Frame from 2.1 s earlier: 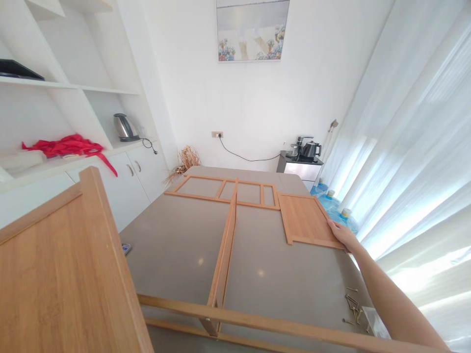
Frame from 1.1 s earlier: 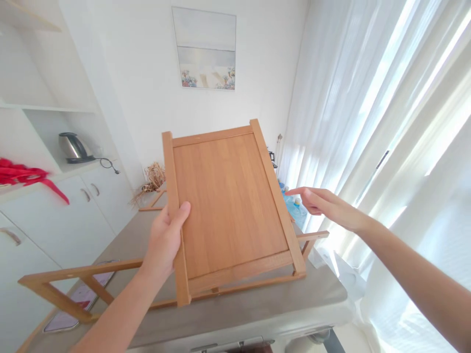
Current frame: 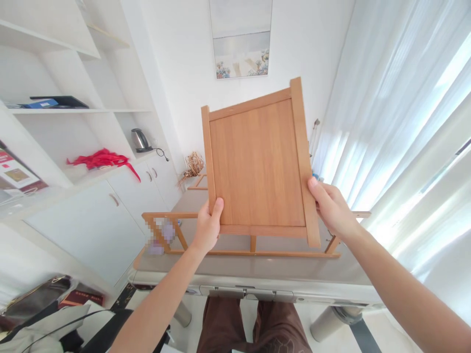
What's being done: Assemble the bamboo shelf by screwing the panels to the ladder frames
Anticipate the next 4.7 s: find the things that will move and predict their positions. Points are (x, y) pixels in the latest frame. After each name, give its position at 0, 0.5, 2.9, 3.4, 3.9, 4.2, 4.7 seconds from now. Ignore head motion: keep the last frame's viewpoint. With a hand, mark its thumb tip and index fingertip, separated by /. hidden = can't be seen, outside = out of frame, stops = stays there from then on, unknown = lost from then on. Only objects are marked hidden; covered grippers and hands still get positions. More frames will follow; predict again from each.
square bamboo shelf panel: (258, 167) (262, 156) (313, 157) (295, 192) (292, 197) (290, 201) (289, 201)
bamboo ladder frame with attached panel: (253, 241) (253, 241) (241, 240) (234, 239) (227, 243) (221, 245) (222, 245)
left hand: (223, 199)/(226, 196) (243, 188)/(249, 193) (234, 228)/(217, 231) (226, 227)/(210, 231) (219, 230)/(203, 234) (212, 231)/(198, 234) (215, 229)/(208, 219)

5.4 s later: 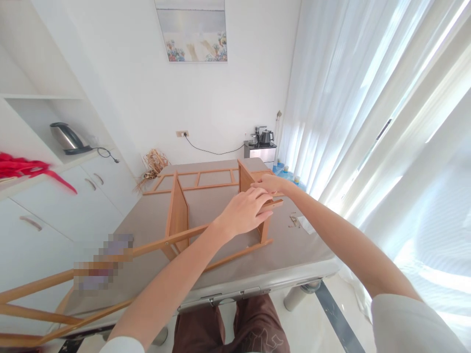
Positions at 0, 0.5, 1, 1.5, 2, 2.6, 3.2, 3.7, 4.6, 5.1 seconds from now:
square bamboo shelf panel: (250, 183) (250, 185) (251, 187) (251, 185) (250, 184) (247, 184) (245, 179) (245, 174) stops
bamboo ladder frame with attached panel: (171, 251) (171, 253) (170, 253) (171, 252) (170, 252) (171, 253) (179, 261) (179, 261) (179, 261) (178, 256)
small metal screw: hidden hidden hidden hidden (288, 220) (275, 212) (272, 212) (272, 210) (272, 205) (272, 206)
left hand: (271, 209)/(272, 200) (269, 206)/(276, 197) (268, 206)/(276, 200) (267, 206)/(275, 198) (267, 206)/(276, 199) (264, 203)/(275, 199) (261, 198)/(270, 203) (263, 194)/(265, 200) (257, 193)/(264, 200) (256, 192)/(263, 199)
right hand: (252, 190)/(259, 193) (252, 188)/(266, 191) (290, 182)/(286, 188) (289, 228)/(291, 224) (288, 216)/(288, 217) (278, 211)/(282, 211) (277, 213)/(279, 214) (276, 211)/(277, 211) (275, 208)/(275, 204) (274, 205)/(274, 201)

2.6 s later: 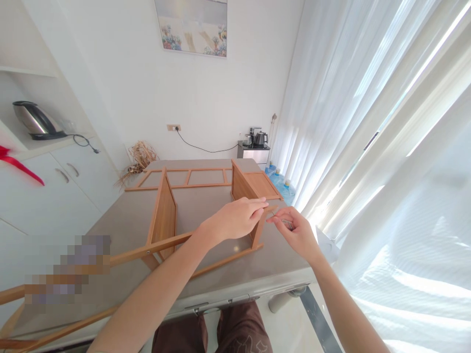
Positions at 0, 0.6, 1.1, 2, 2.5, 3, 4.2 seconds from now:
square bamboo shelf panel: (244, 188) (241, 182) (241, 177) (239, 176) (237, 177) stops
bamboo ladder frame with attached panel: (153, 263) (163, 271) (163, 271) (163, 271) (161, 266) stops
small metal screw: (271, 219) (267, 219) (267, 216) (268, 211) stops
left hand: (261, 210)/(271, 205) (257, 204)/(266, 209) (259, 199)/(260, 205) (252, 198)/(259, 206) (252, 196)/(258, 204) (251, 196)/(258, 203) (264, 202)/(265, 205)
right hand: (274, 218)/(278, 218) (272, 220)/(274, 220) (272, 218)/(271, 218) (271, 214)/(270, 209) (269, 211)/(269, 207) stops

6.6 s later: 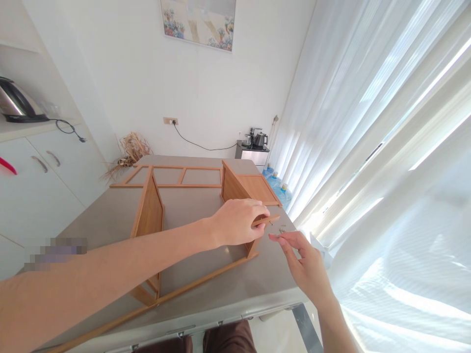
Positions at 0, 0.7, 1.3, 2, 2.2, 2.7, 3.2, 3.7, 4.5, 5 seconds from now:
metal hex key: (279, 236) (276, 226) (274, 226) (274, 226) (275, 228) (272, 228) (271, 228) (270, 229) (270, 226) (273, 222)
right hand: (283, 238)/(279, 240) (280, 231)/(278, 230) (280, 234)/(277, 232) (279, 235)/(276, 229) (277, 232)/(279, 227) (273, 230)/(273, 227) (275, 234)/(274, 224) (272, 234)/(271, 227) (272, 232)/(272, 227) (280, 222)/(275, 222)

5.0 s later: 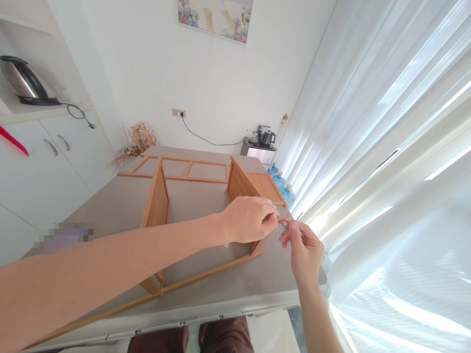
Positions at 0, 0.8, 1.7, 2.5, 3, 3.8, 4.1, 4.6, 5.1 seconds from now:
bamboo ladder frame with attached panel: (149, 284) (151, 283) (151, 284) (157, 279) stops
metal hex key: (283, 223) (282, 226) (281, 226) (282, 227) (282, 226) (283, 227) (281, 227) (276, 230) (275, 229)
left hand: (275, 215)/(276, 223) (274, 215)/(276, 223) (272, 216)/(277, 221) (268, 217)/(278, 219) (267, 216)/(278, 217) (267, 215)/(276, 217) (267, 216)/(276, 216) (265, 212)/(276, 216) (265, 212)/(278, 216)
right hand: (291, 223)/(285, 223) (284, 234)/(280, 234) (282, 232)/(282, 229) (285, 226)/(289, 227) (287, 229)/(285, 229) (284, 229)/(282, 228) (282, 228)/(284, 226) (282, 226)/(280, 227) (276, 230)/(280, 227)

